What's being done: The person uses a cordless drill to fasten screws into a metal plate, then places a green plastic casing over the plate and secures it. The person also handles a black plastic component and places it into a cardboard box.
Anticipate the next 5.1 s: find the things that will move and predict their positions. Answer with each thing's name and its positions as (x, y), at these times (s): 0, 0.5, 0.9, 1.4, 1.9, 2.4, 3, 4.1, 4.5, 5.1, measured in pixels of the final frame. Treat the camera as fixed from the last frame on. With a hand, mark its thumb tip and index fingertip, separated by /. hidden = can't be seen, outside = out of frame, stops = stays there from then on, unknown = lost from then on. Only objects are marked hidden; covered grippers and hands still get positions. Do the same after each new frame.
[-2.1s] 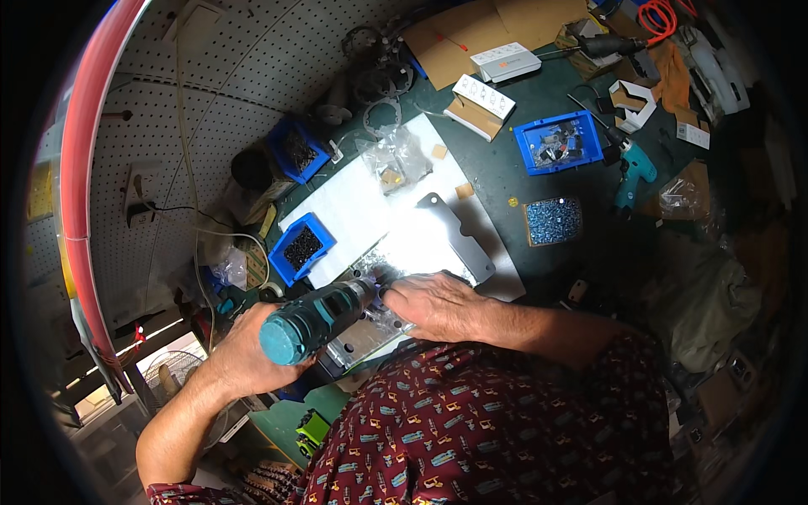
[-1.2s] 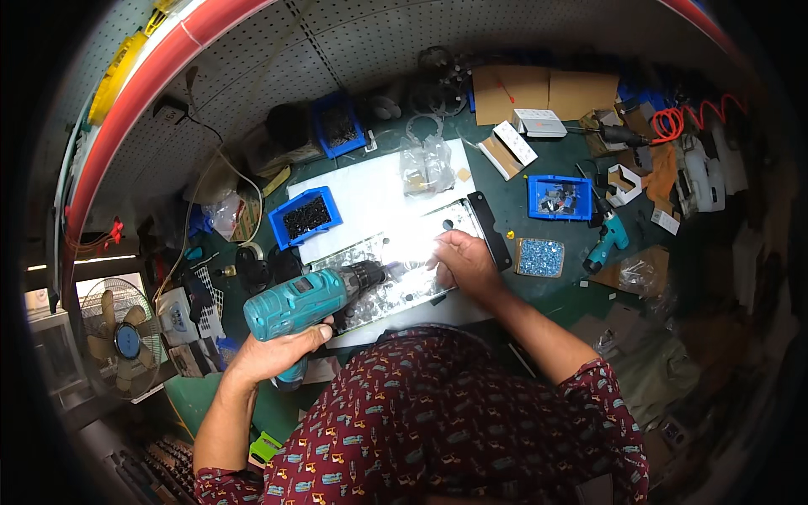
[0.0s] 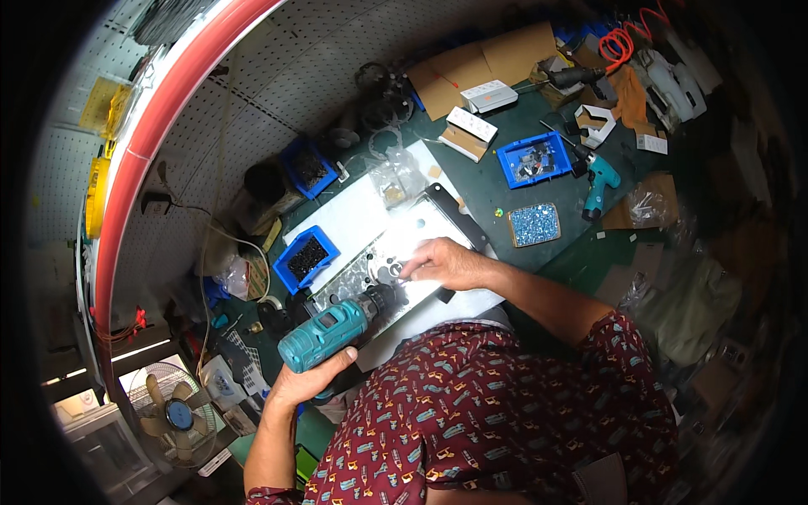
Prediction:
teal cordless drill: (331, 332) (339, 327) (343, 331) (342, 326) (344, 329) (346, 302) (353, 309) (326, 355) (320, 356) (316, 355)
left hand: (354, 353)/(349, 333) (356, 351)/(350, 335) (354, 354)/(347, 338) (352, 350)/(344, 335) (351, 354)/(344, 336) (353, 331)/(352, 317) (349, 337)/(349, 326) (346, 374)/(345, 360) (342, 373)/(340, 360) (340, 372)/(339, 361)
right hand: (415, 277)/(405, 276) (410, 277)/(402, 268) (412, 277)/(401, 268) (408, 276)/(401, 269) (409, 276)/(406, 273) (411, 276)/(405, 272) (415, 266)/(407, 266) (428, 274)/(419, 268) (405, 297)/(400, 290) (402, 295)/(397, 291)

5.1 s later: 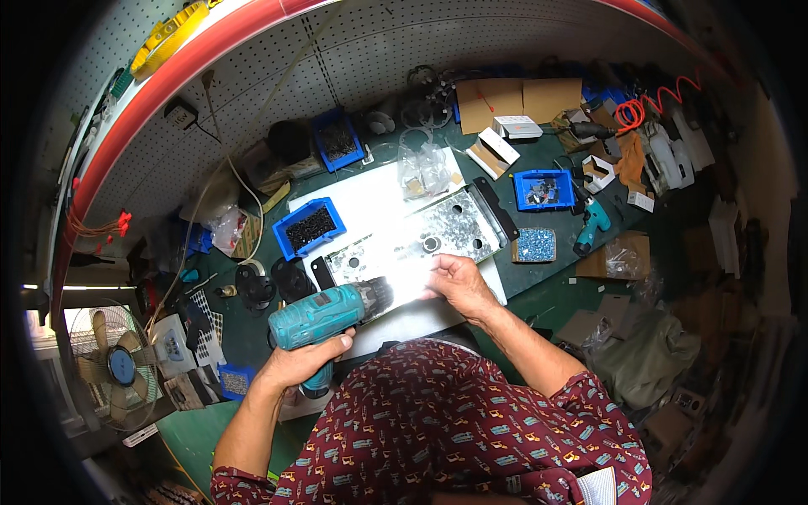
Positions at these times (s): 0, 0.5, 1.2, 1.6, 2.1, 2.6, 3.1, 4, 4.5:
teal cordless drill: (326, 316) (325, 300) (347, 290) (353, 284) (384, 256) (380, 257) (377, 265) stops
left hand: (351, 338)/(349, 327) (344, 332)/(347, 308) (356, 323)/(352, 301) (357, 318)/(356, 292) (361, 295)/(365, 271) (358, 292)/(374, 266) (356, 293)/(367, 276) (366, 297)/(375, 276) (359, 296)/(371, 284)

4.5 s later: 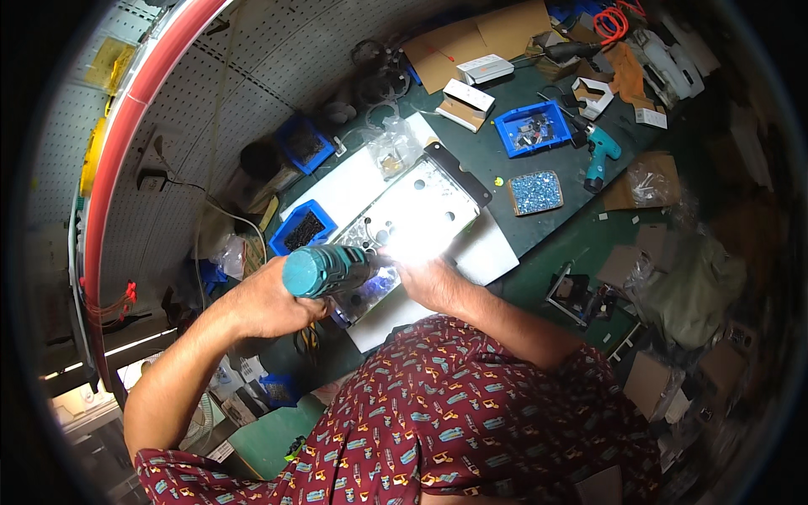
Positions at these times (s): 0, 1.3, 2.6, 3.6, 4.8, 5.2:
teal cordless drill: (326, 270) (327, 300) (321, 300) (316, 300) (325, 303) (339, 317)
shiny metal plate assembly with black ends: (396, 230) (389, 237) (391, 237) (413, 223) (393, 227) (395, 228)
left hand: (318, 305)/(332, 290) (321, 332)/(314, 312) (339, 325)/(329, 305) (334, 326)/(333, 309) (346, 326)/(342, 310) (344, 343)/(330, 331)
right hand: (402, 263)/(385, 250) (395, 274)/(374, 265) (401, 272)/(378, 263) (495, 188)/(486, 183) (440, 196)/(421, 158) (446, 196)/(420, 158)

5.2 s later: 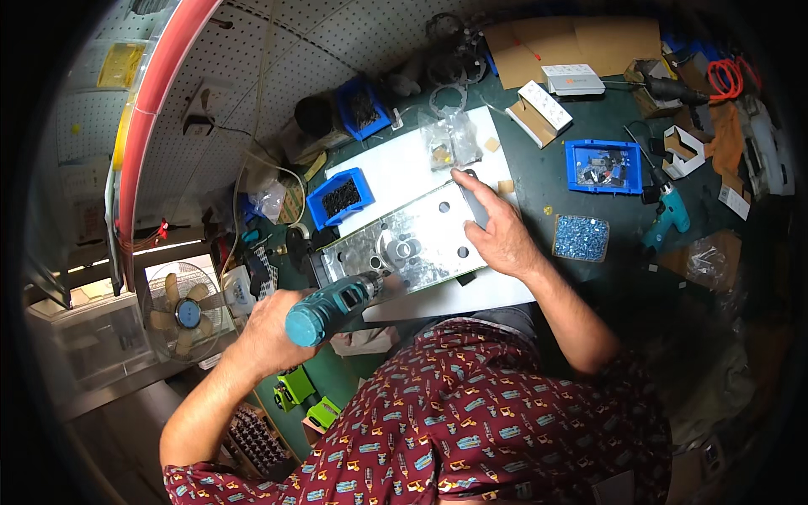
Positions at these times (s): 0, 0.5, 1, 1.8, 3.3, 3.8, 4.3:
teal cordless drill: (330, 311) (329, 307) (330, 305) (324, 290) (255, 294) (263, 294) (287, 308)
shiny metal plate assembly with black ends: (404, 246) (406, 246) (404, 245) (398, 251) (412, 245) (422, 246) (429, 249)
left hand: (326, 335)/(319, 320) (328, 335)/(322, 322) (335, 337)/(336, 321) (334, 319)/(329, 292) (266, 320)/(257, 288) (273, 314)/(260, 289) (295, 323)/(295, 316)
right hand: (472, 223)/(458, 174) (469, 225)/(454, 175) (474, 223)/(457, 173) (474, 218)/(458, 172) (478, 241)/(470, 211) (486, 245)/(476, 221) (488, 259)/(481, 235)

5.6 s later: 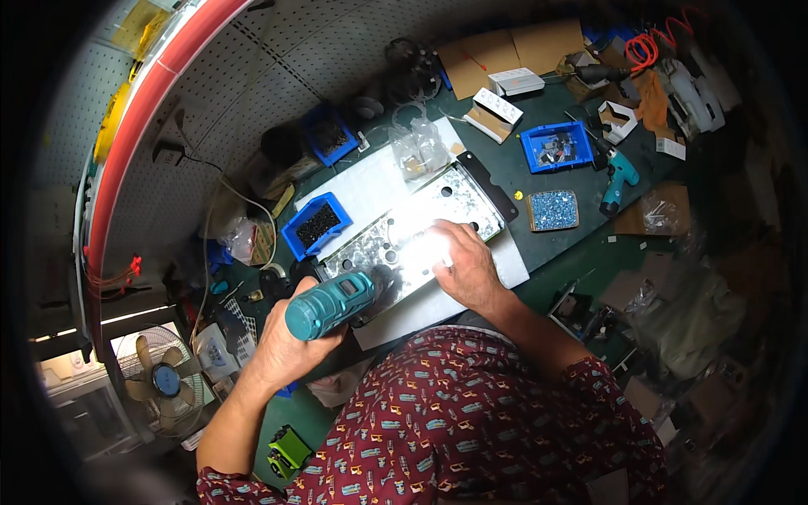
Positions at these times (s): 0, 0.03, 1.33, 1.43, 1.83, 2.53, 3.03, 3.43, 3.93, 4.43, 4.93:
teal cordless drill: (332, 304) (333, 302) (335, 295) (329, 296) (269, 334) (364, 319) (335, 327) stops
shiny metal plate assembly with black ends: (410, 242) (411, 242) (412, 237) (410, 236) (414, 241) (416, 249) (423, 244) (425, 246) (426, 247) (424, 248) (425, 254)
left hand: (340, 326)/(329, 303) (339, 325)/(328, 301) (325, 324)/(324, 301) (333, 331)/(333, 307) (297, 349)/(288, 331) (368, 336)/(354, 314) (406, 312)/(346, 266) (407, 314)/(352, 263) (406, 317)/(350, 268) (397, 318)/(348, 270) (392, 319)/(351, 277)
right hand: (440, 258)/(432, 230) (440, 258)/(432, 230) (409, 282)/(409, 267) (403, 285)/(408, 271) (398, 275)/(407, 264) (453, 242)/(451, 231) (454, 226)/(457, 226) (448, 231)/(453, 226) (444, 234)/(451, 228) (447, 243)/(452, 235) (455, 252)/(459, 242)

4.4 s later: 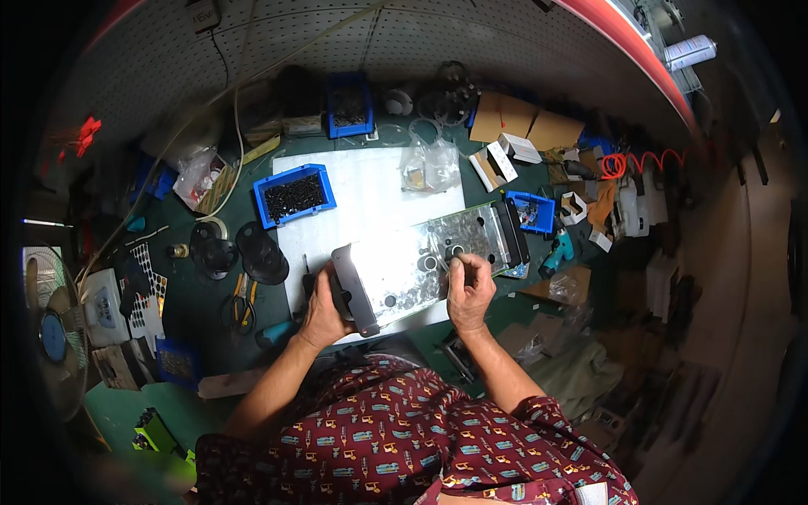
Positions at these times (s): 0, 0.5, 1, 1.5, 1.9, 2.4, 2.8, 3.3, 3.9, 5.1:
teal cordless drill: (293, 318) (293, 318) (314, 329) (293, 322) (267, 412) (353, 404) (357, 403) (357, 403) (377, 339) (406, 324)
left hand: (372, 323)/(332, 258) (364, 322)/(326, 266) (308, 345)/(300, 303) (290, 345)/(283, 310) (299, 414)/(278, 405) (394, 408)/(357, 395) (404, 401)/(363, 400) (388, 408)/(372, 399) (407, 354)/(384, 342) (423, 352)/(404, 339)
right hand: (455, 264)/(461, 258) (462, 274)/(469, 266) (468, 272)/(469, 262) (469, 277)/(464, 272) (430, 301)/(412, 305) (428, 297)/(412, 298) (428, 293)/(414, 297) (415, 295)/(404, 296) (407, 301)/(404, 289) (427, 288)/(416, 289)

